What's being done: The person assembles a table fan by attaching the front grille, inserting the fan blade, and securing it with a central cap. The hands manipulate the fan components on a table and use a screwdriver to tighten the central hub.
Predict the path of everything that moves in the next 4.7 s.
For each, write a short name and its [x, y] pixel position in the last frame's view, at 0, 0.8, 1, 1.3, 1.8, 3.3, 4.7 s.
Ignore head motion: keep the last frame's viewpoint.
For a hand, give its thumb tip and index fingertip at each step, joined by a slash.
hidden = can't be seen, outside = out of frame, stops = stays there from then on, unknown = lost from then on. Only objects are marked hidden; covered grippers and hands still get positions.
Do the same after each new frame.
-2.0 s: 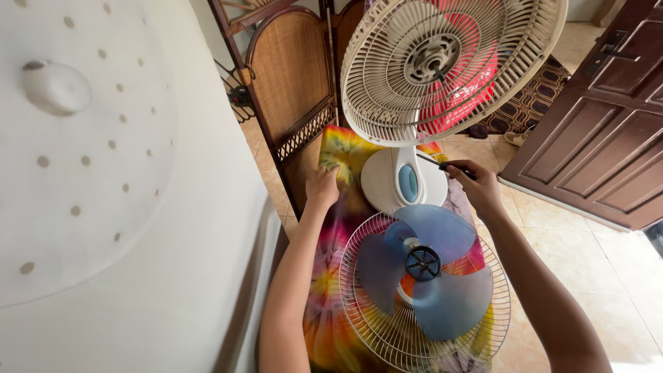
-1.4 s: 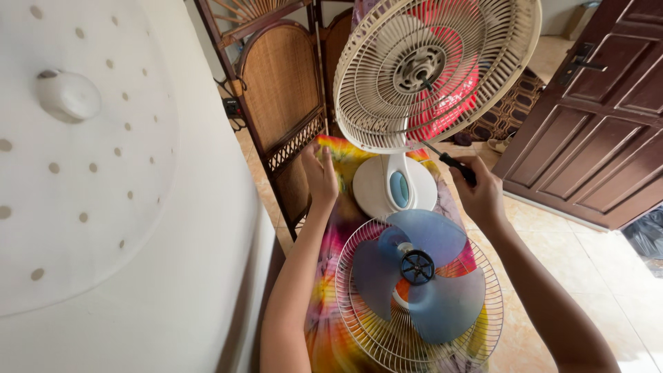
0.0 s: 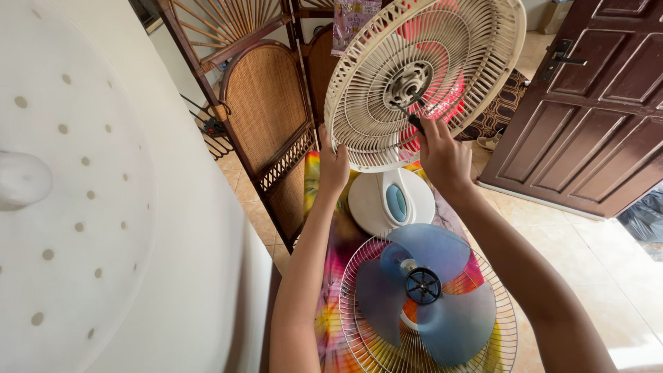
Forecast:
black-handled screwdriver: [413, 119] [437, 219] [439, 205] [429, 140] [410, 113] [452, 146] [419, 175]
left hand: [342, 141]/[321, 121] [409, 164]/[406, 144] [384, 127]/[393, 101] [382, 131]/[385, 104] [388, 137]/[383, 105] [385, 172]/[385, 149] [384, 154]/[389, 151]
right hand: [420, 135]/[426, 126] [450, 219]/[440, 234] [450, 207]/[439, 222] [439, 145]/[438, 139] [416, 121]/[417, 111] [450, 151]/[455, 141] [417, 177]/[416, 166]

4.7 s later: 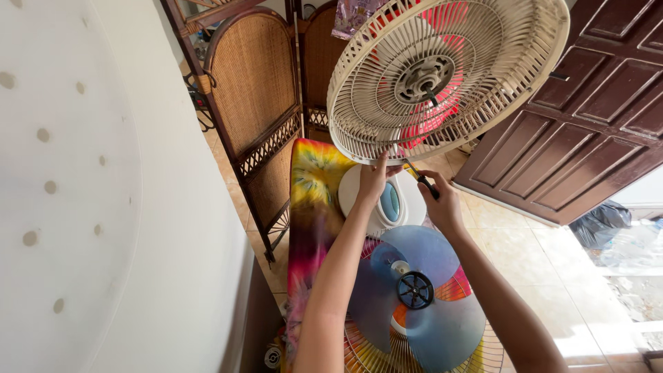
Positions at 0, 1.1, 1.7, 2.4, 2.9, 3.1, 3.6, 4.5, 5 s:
black-handled screwdriver: [423, 180] [443, 239] [416, 220] [381, 229] [393, 234] [390, 228] [396, 233] [431, 175] [415, 157]
left hand: [384, 153]/[389, 150] [447, 251]/[434, 251] [409, 235]/[403, 228] [374, 234]/[377, 224] [390, 240]/[388, 224] [389, 235]/[384, 221] [396, 239]/[390, 223] [390, 157]/[385, 150] [383, 154]/[395, 159]
right hand: [420, 183]/[420, 171] [454, 229]/[445, 232] [448, 194]/[439, 199] [407, 235]/[401, 228] [410, 241]/[415, 219] [416, 221]/[418, 218] [405, 228]/[405, 231] [433, 182]/[430, 169] [418, 164]/[417, 158]

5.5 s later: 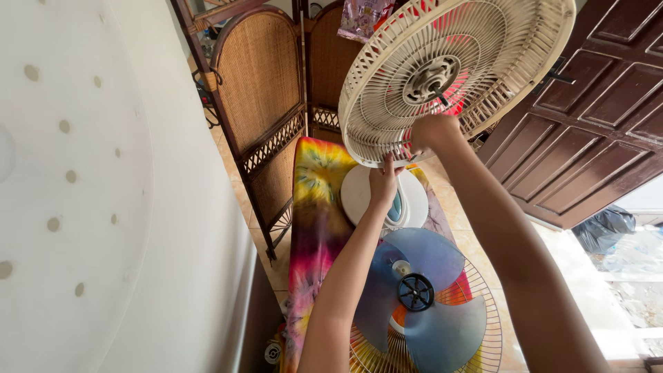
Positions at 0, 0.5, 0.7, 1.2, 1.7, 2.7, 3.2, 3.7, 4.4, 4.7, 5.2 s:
black-handled screwdriver: [414, 155] [420, 167] [432, 143] [393, 175] [389, 168] [381, 168] [375, 159] [376, 167] [380, 145] [368, 146] [368, 146]
left hand: [389, 155]/[398, 157] [389, 158]/[397, 157] [393, 158]/[393, 156] [356, 145]/[347, 136] [354, 147]/[353, 152] [353, 144]/[352, 163] [350, 145]/[351, 162] [353, 140]/[349, 156] [343, 130]/[341, 124] [337, 131]/[336, 128] [340, 136]/[336, 128]
right hand: [418, 156]/[423, 145] [424, 171]/[426, 165] [433, 152]/[431, 142] [390, 183]/[383, 171] [388, 174]/[381, 162] [380, 176]/[376, 165] [373, 167]/[373, 159] [375, 173]/[374, 163] [379, 151]/[368, 137] [366, 150]/[357, 138] [370, 150]/[360, 138]

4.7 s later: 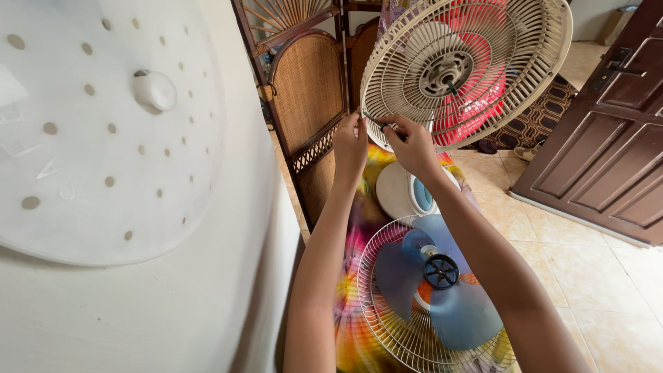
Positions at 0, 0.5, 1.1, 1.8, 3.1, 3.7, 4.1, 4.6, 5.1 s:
black-handled screwdriver: [387, 126] [388, 127] [389, 117] [378, 126] [526, 141] [510, 139] [514, 137] [511, 137] [508, 136]
white table fan with rear grille: [443, 90] [444, 91] [446, 90] [441, 89] [447, 93] [456, 97] stops
left hand: [364, 118]/[364, 117] [367, 123]/[364, 117] [367, 123]/[364, 116] [363, 122]/[360, 117] [479, 152]/[487, 159] [475, 141]/[481, 137] [474, 141]/[481, 141] stops
right hand: [386, 130]/[379, 121] [390, 130]/[382, 121] [395, 121]/[385, 115] [372, 131]/[373, 118] [528, 146]/[529, 136] [514, 143]/[515, 139] [518, 139]/[518, 135] [517, 141]/[514, 139] [513, 138]/[512, 139]

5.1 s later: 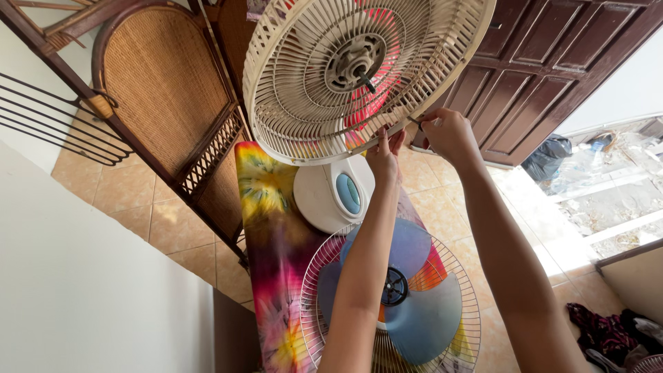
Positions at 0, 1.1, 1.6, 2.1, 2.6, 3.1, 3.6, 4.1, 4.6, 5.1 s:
black-handled screwdriver: [420, 121] [443, 184] [451, 255] [463, 250] [482, 255] [488, 257] [488, 261] [491, 265] [483, 275] [464, 237]
blue fan blade with black hub: [393, 287] [393, 287] [386, 287] [383, 276] [373, 264] [375, 300] stops
white table fan with rear grille: [353, 81] [352, 94] [412, 157] stops
left hand: [381, 129]/[389, 126] [381, 131]/[390, 129] [375, 251]/[362, 233] [376, 301]/[368, 267] [346, 292]/[348, 257] [359, 311]/[369, 287] [388, 293]/[365, 272] [374, 205]/[358, 178] [359, 89]/[355, 70] [352, 96]/[349, 68]
right hand: [425, 124]/[424, 123] [442, 192]/[446, 183] [451, 260]/[448, 254] [465, 259]/[458, 252] [483, 264]/[476, 258] [488, 267]/[482, 261] [489, 271]/[483, 265] [491, 275]/[484, 267] [484, 285]/[478, 276] [466, 248]/[467, 235]

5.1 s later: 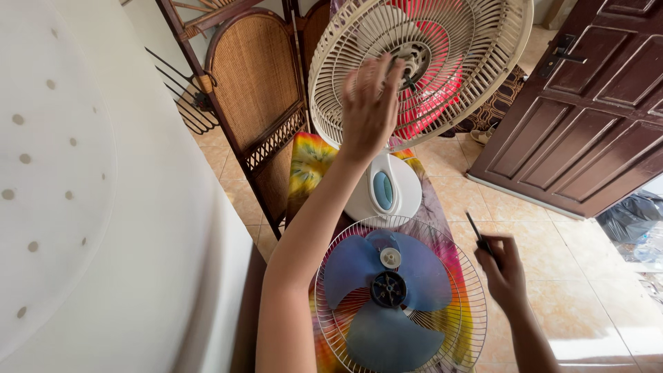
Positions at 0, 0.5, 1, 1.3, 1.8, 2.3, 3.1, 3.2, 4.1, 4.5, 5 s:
black-handled screwdriver: [481, 239] [410, 70] [421, 62] [398, 64] [400, 59] [399, 60] [413, 70] [429, 69] [406, 47] [398, 50] [399, 58]
white table fan with rear grille: [408, 82] [394, 76] [390, 73] [388, 74] [386, 79] [376, 75] [385, 74] [385, 75] [388, 74] stops
left hand: [396, 91]/[394, 65] [319, 92]/[305, 60] [314, 87]/[304, 54] [337, 114]/[310, 85] [339, 142]/[319, 119] [339, 138]/[319, 113] [337, 136]/[318, 111] [337, 135]/[318, 110] [342, 140]/[325, 113] stops
right hand: [481, 249]/[484, 238] [409, 77]/[403, 58] [428, 69]/[421, 54] [401, 81]/[405, 64] [399, 62]/[414, 61] [398, 66]/[413, 61] [416, 78]/[427, 78] [431, 74]/[441, 70] [403, 48]/[415, 49] [399, 60]/[409, 55] [410, 66]/[410, 61]

